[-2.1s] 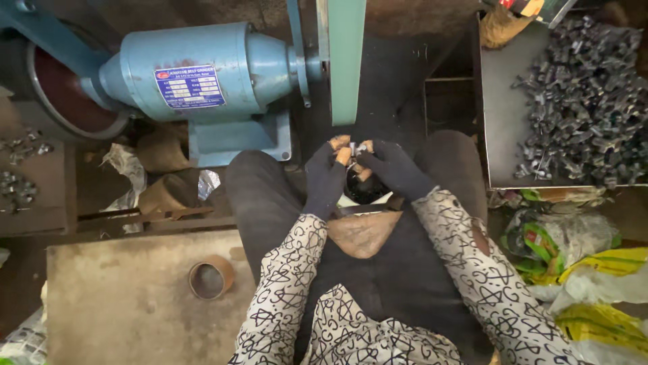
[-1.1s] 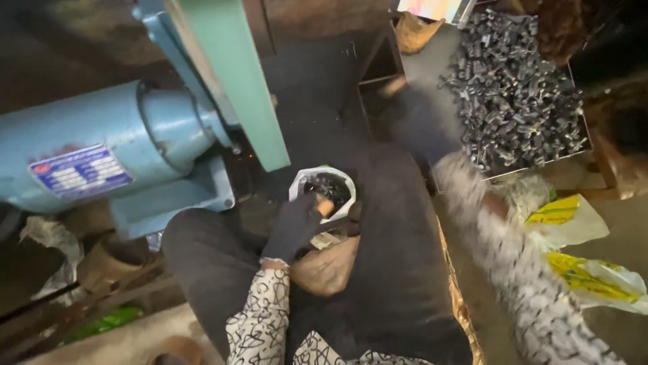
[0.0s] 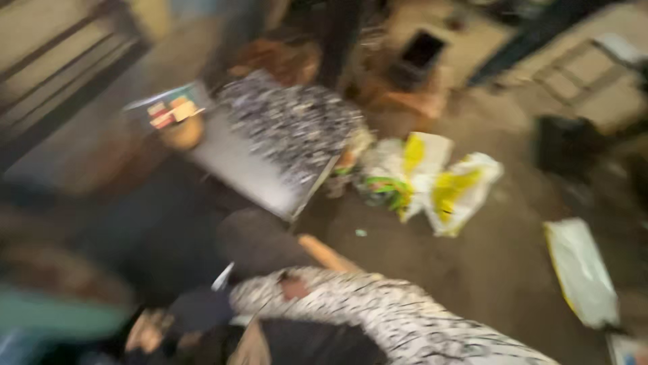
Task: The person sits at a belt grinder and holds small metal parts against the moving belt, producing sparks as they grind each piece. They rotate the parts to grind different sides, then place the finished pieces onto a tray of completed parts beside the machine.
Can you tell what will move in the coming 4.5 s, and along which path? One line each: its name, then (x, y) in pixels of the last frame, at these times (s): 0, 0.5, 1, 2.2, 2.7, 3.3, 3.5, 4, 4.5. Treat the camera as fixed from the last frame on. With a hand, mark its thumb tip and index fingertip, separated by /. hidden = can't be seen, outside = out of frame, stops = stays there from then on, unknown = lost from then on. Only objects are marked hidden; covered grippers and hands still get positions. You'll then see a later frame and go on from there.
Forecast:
small metal part: hidden (137, 317) (150, 311) (142, 312) (157, 296) (152, 317) (140, 314) (154, 295) hidden
left hand: (160, 320)/(166, 305) (136, 328)/(138, 317) (146, 329)/(144, 319) (135, 324)/(145, 319) (152, 312)/(150, 305) (145, 331)/(135, 324) (137, 329)/(139, 322) (150, 316)/(148, 313) (217, 305)/(206, 299)
right hand: (170, 324)/(169, 323) (148, 325)/(146, 324) (163, 316)/(164, 314) (147, 307)/(156, 300) (174, 289)/(176, 285) (161, 316)/(163, 318) (149, 312)/(149, 314) (158, 297)/(158, 301) (233, 157)/(237, 144)

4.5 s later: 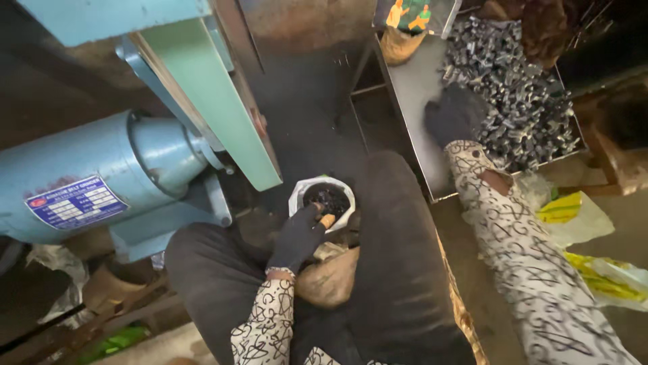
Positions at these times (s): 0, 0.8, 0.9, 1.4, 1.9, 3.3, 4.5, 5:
small metal part: hidden hidden (287, 208) (283, 184) (291, 179) (297, 182) (295, 180) hidden
left hand: (329, 219)/(319, 205) (275, 198)/(279, 186) (267, 197)/(269, 187) (278, 194)/(280, 189) (289, 195)/(288, 190) (287, 186)/(291, 189) (282, 193)/(285, 191) (324, 226)/(320, 210)
right hand: (430, 102)/(443, 91) (283, 225)/(284, 233) (282, 219)/(282, 225) (289, 196)/(297, 196) (296, 189)/(287, 186) (305, 185)/(305, 185) (300, 185)/(295, 187) (422, 130)/(436, 117)

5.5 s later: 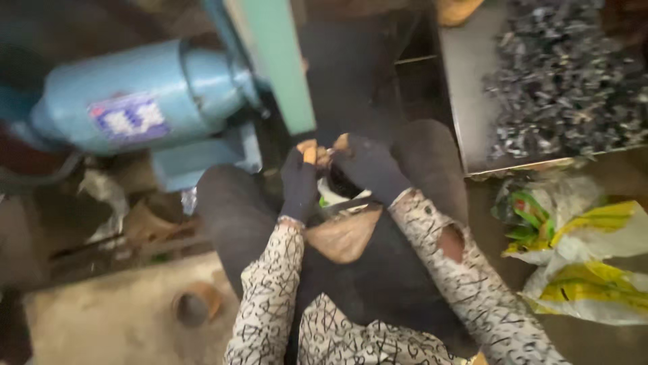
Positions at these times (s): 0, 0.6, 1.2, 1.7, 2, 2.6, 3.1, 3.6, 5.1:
small metal part: (326, 154) (312, 138) (324, 135) (321, 142) (317, 141) (335, 131) (318, 149) (323, 133) hidden
left hand: (314, 147)/(320, 141) (308, 147)/(315, 142) (314, 147)/(316, 141) (316, 148)/(319, 140) (310, 144)/(318, 137) (325, 141)/(323, 135) (310, 156)/(306, 142) (312, 143)/(314, 142) (310, 159)/(314, 149)
right hand: (337, 154)/(340, 147) (319, 149)/(322, 159) (330, 143)/(326, 147) (326, 151)/(323, 146) (324, 149)/(320, 152) (341, 135)/(335, 133) (327, 150)/(325, 158) (334, 136)/(328, 137) (317, 178)/(317, 185)

